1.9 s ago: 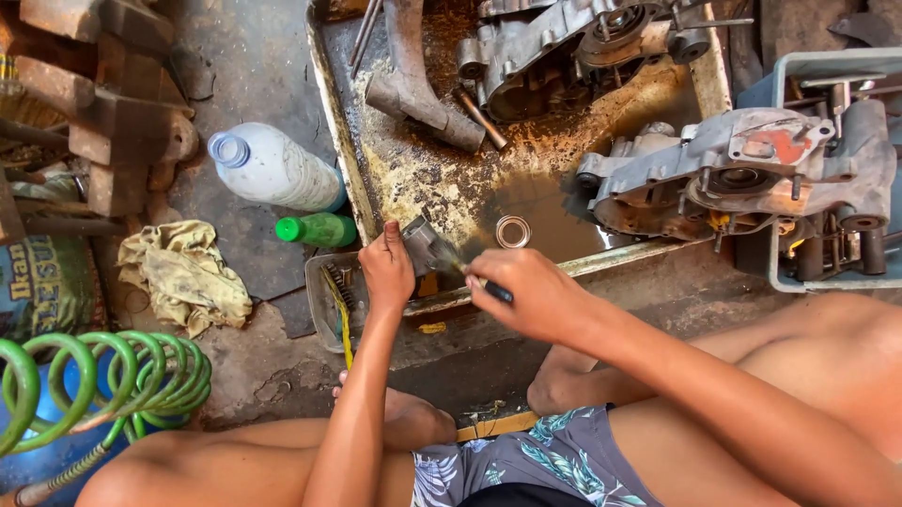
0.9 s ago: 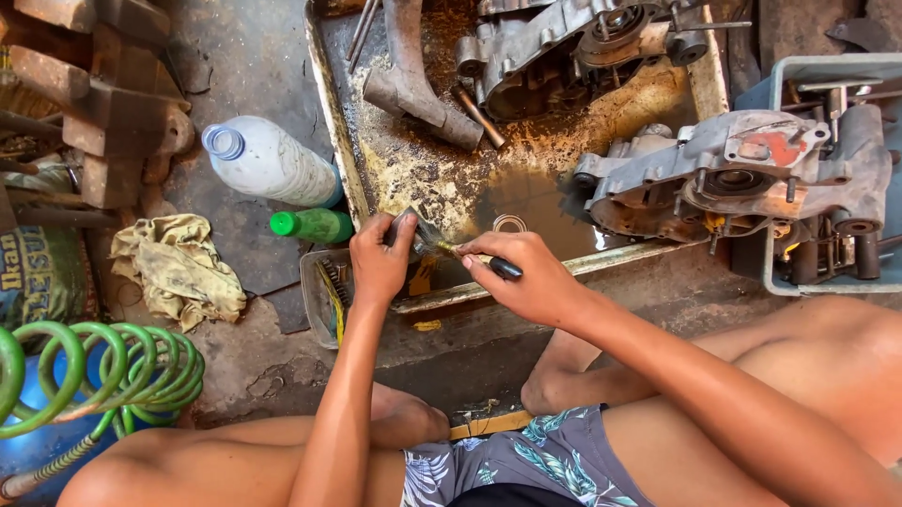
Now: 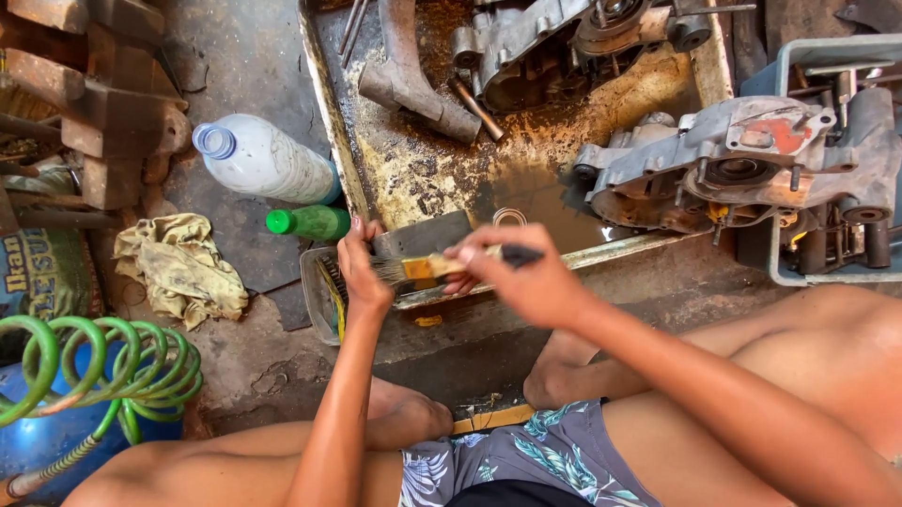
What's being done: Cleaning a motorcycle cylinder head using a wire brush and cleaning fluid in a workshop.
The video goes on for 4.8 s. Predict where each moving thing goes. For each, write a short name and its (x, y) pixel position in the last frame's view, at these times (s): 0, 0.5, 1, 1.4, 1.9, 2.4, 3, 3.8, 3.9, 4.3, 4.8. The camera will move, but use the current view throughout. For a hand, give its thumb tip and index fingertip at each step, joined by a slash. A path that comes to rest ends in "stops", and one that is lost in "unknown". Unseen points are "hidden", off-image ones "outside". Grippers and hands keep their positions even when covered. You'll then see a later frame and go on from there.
grey metal cylinder head cover: (421, 242) (421, 237) (415, 235) (411, 229) (422, 226) (399, 220) (394, 215) (388, 209) (394, 212) (392, 217) (406, 228)
black-handled paintbrush: (447, 263) (465, 271) (465, 279) (450, 314) (445, 329) (451, 312) (435, 323) (524, 183) (489, 233) (533, 177) (539, 186)
left hand: (374, 246)/(364, 217) (342, 237)/(358, 226) (334, 239)/(349, 254) (332, 239)/(339, 244) (342, 242)/(356, 242) (314, 250)/(337, 238) (306, 254)/(336, 241) (300, 244)/(332, 229) (303, 239)/(338, 229) (311, 225)/(328, 226) (331, 221)/(338, 232)
right hand: (461, 254)/(447, 262) (475, 259)/(467, 278) (468, 284)/(466, 299) (450, 325)/(442, 319) (449, 343)/(436, 336) (455, 325)/(445, 314) (444, 344)/(433, 328) (519, 202)/(511, 189) (487, 256)/(481, 239) (529, 184)/(521, 178) (533, 175)/(531, 190)

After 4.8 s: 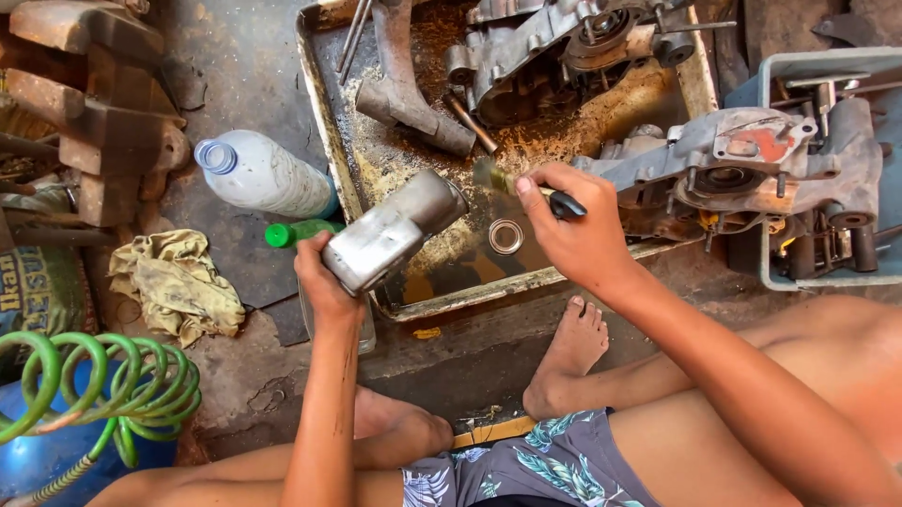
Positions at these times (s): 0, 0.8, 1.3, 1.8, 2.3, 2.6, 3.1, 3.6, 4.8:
grey metal cylinder head cover: (395, 232) (378, 243) (444, 246) (436, 263) (400, 279) (390, 275) (380, 296) (369, 309) (349, 329)
black-handled paintbrush: (528, 190) (517, 179) (511, 234) (493, 210) (461, 227) (474, 246) (479, 250) (481, 258) (338, 308)
left hand: (318, 225)/(326, 236) (360, 244)/(367, 286) (486, 330)/(457, 341) (406, 244)/(409, 242) (384, 245)/(383, 239) (371, 255)/(390, 254) (360, 271)/(377, 287) (355, 283)/(369, 303) (334, 289)/(346, 294)
right hand: (521, 178)/(520, 194) (515, 179)/(497, 173) (474, 239)/(497, 228) (478, 252)/(498, 231) (446, 249)/(453, 239) (460, 254)/(463, 232) (472, 261)/(468, 243) (477, 272)/(471, 253) (329, 360)/(332, 319)

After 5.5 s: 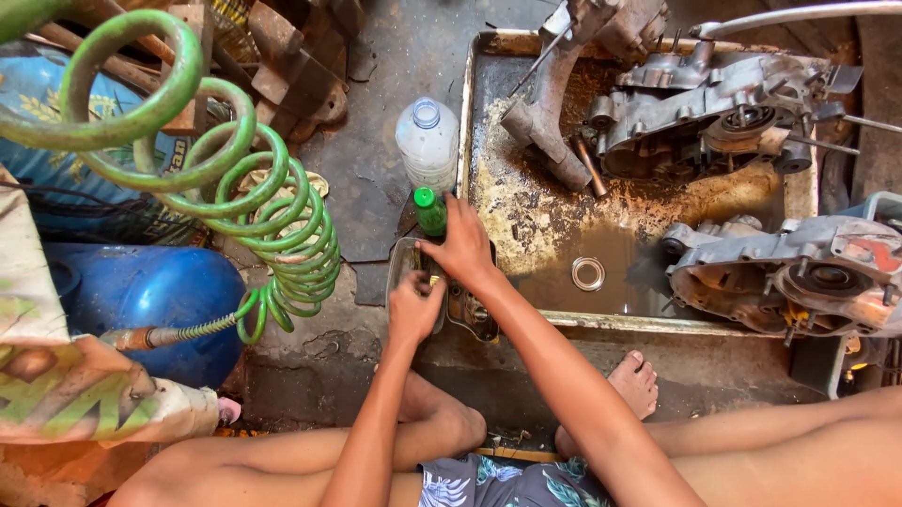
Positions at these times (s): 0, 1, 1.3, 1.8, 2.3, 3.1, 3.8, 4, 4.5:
grey metal cylinder head cover: (472, 306) (521, 279) (574, 268) (579, 265) (576, 265) (570, 269) (539, 269) (538, 281) (504, 311)
black-handled paintbrush: (431, 286) (449, 301) (454, 306) (454, 306) (454, 306) (454, 306) (454, 306) (454, 306) hidden
small green plastic bottle: (430, 213) (602, 154) (663, 276) (653, 306) (624, 290) (643, 316) (612, 272) (593, 234) (507, 204)
left hand: (442, 280)/(426, 280) (481, 282)/(476, 287) (520, 282)/(508, 273) (520, 282)/(508, 270) (517, 284)/(506, 277) (509, 286)/(513, 272) (485, 274)/(487, 262) (486, 287)/(489, 274) (472, 307)/(476, 296)
right hand: (419, 246)/(445, 194) (601, 137)/(586, 144) (624, 280)/(639, 240) (623, 322)/(623, 263) (603, 307)/(605, 256) (619, 341)/(595, 284) (606, 295)/(594, 242) (593, 278)/(595, 220) (487, 219)/(502, 180)

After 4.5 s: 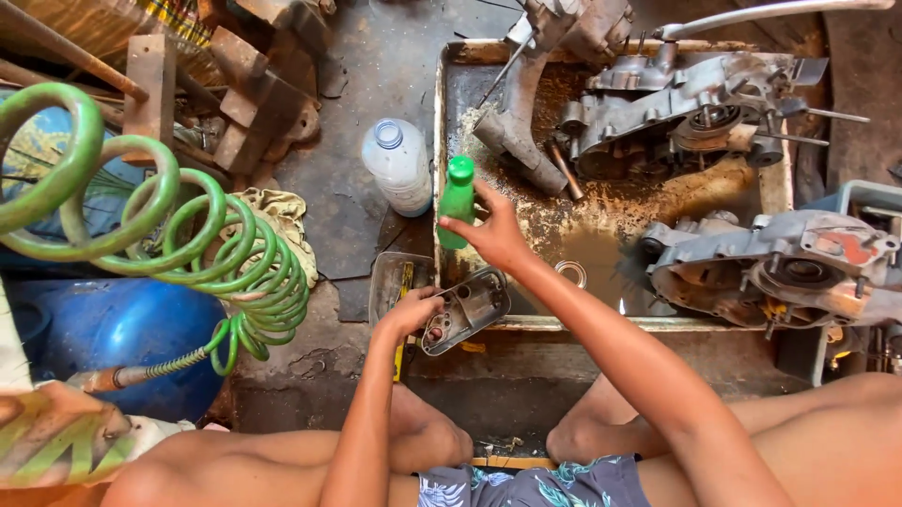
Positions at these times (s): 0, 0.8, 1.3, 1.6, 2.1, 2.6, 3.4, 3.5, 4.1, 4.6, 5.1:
grey metal cylinder head cover: (464, 311) (397, 322) (425, 289) (435, 290) (436, 264) (489, 261) (519, 272) (520, 273) (511, 255) (509, 265) (513, 258)
black-handled paintbrush: hidden hidden hidden hidden hidden (591, 301) (534, 302) (553, 280) (564, 250) (543, 255) (528, 266)
small green plastic bottle: (457, 204) (400, 218) (412, 225) stops
left hand: (441, 307)/(447, 296) (368, 321)/(382, 309) (390, 295)/(404, 287) (400, 294)/(413, 285) (407, 255)/(413, 263) (455, 249)/(463, 263) (485, 258)/(488, 276) (487, 260)/(489, 278) (474, 252)/(487, 267) (470, 259)/(465, 266) (469, 250)/(473, 251)
right hand: (440, 221)/(453, 181) (404, 227)/(426, 192) (417, 345)/(410, 339) (406, 343)/(403, 336) (436, 345)/(427, 329) (574, 309)/(581, 300) (519, 326)/(515, 317) (533, 304)/(526, 296) (536, 267)/(529, 265) (530, 275)/(523, 273) (517, 290)/(511, 290)

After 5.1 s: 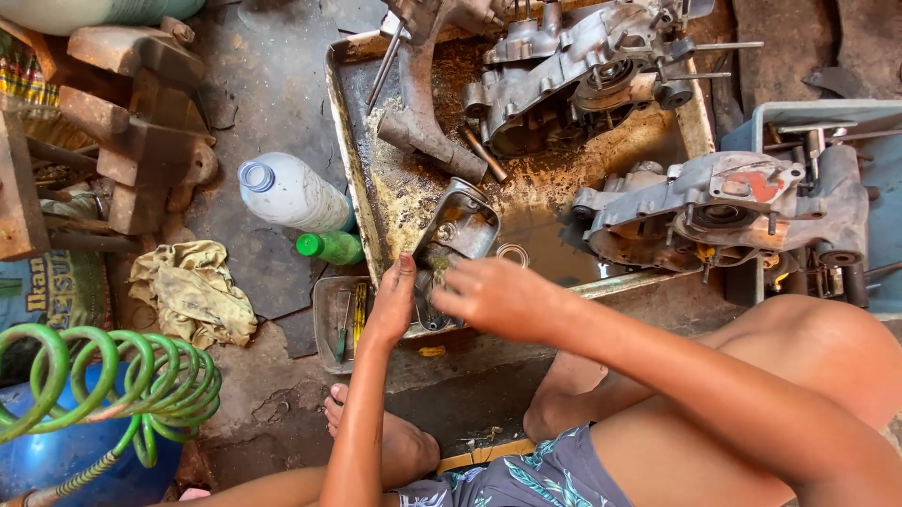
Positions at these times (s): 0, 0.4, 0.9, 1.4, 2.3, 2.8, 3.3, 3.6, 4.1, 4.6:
grey metal cylinder head cover: (454, 248) (453, 252) (451, 271) (451, 260) (418, 239) (418, 240) (416, 236) (415, 238) (426, 242) (428, 238)
black-handled paintbrush: (445, 276) (476, 227) (482, 230) (466, 226) (441, 263) (442, 247) (455, 212) (455, 204) (452, 220) (453, 242)
left hand: (403, 253)/(415, 247) (409, 248)/(428, 249) (413, 261)/(424, 274) (422, 259)/(421, 255) (384, 249)/(394, 253) (386, 250)/(384, 253) (381, 247)/(376, 245) (386, 247)/(376, 243) (408, 256)/(389, 249) (399, 258)/(389, 247)
right hand: (449, 293)/(444, 294) (472, 253)/(465, 247) (465, 235)/(475, 223) (450, 245)/(468, 240) (462, 290)/(446, 280) (441, 264)/(440, 256) (491, 235)/(455, 234) (471, 241)/(453, 237) (453, 262)/(444, 252) (448, 271)/(450, 264)

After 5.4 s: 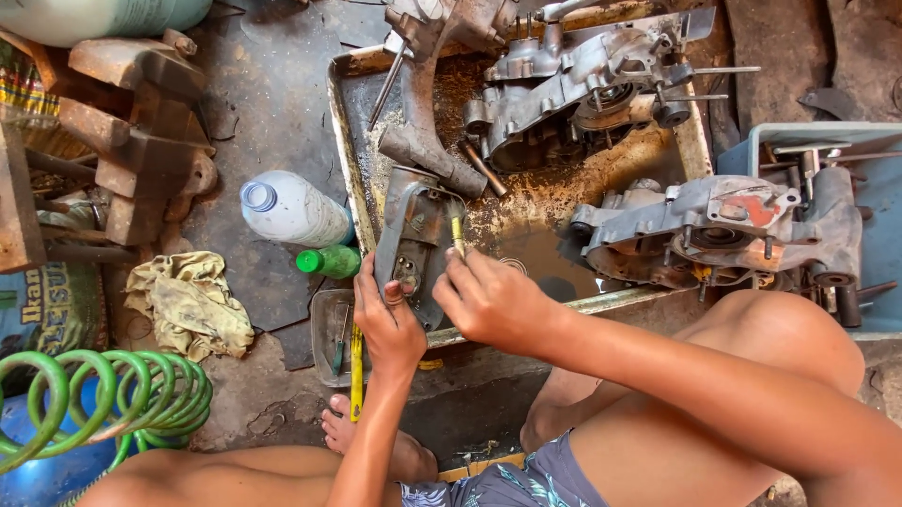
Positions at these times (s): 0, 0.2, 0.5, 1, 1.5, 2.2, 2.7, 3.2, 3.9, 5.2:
grey metal cylinder head cover: (419, 249) (422, 250) (422, 250) (434, 251) (442, 244) (456, 244) (453, 244) (447, 248) (435, 253) (444, 256)
black-handled paintbrush: (458, 239) (436, 259) (441, 259) (461, 268) (446, 295) (457, 291) (466, 293) (469, 306) (463, 283) (446, 262)
left hand: (389, 281)/(378, 250) (391, 285)/(379, 250) (392, 281)/(378, 248) (393, 274)/(395, 249) (395, 270)/(399, 240) (400, 269)/(416, 243) (399, 274)/(408, 235) (393, 272)/(406, 238) (385, 264)/(400, 237) (389, 268)/(408, 242)
right hand: (442, 281)/(445, 272) (436, 295)/(437, 287) (438, 302)/(438, 287) (450, 276)/(459, 275) (447, 300)/(444, 292) (448, 306)/(432, 303) (463, 314)/(450, 310) (461, 325)/(451, 318) (459, 296)/(436, 282) (455, 281)/(428, 265)

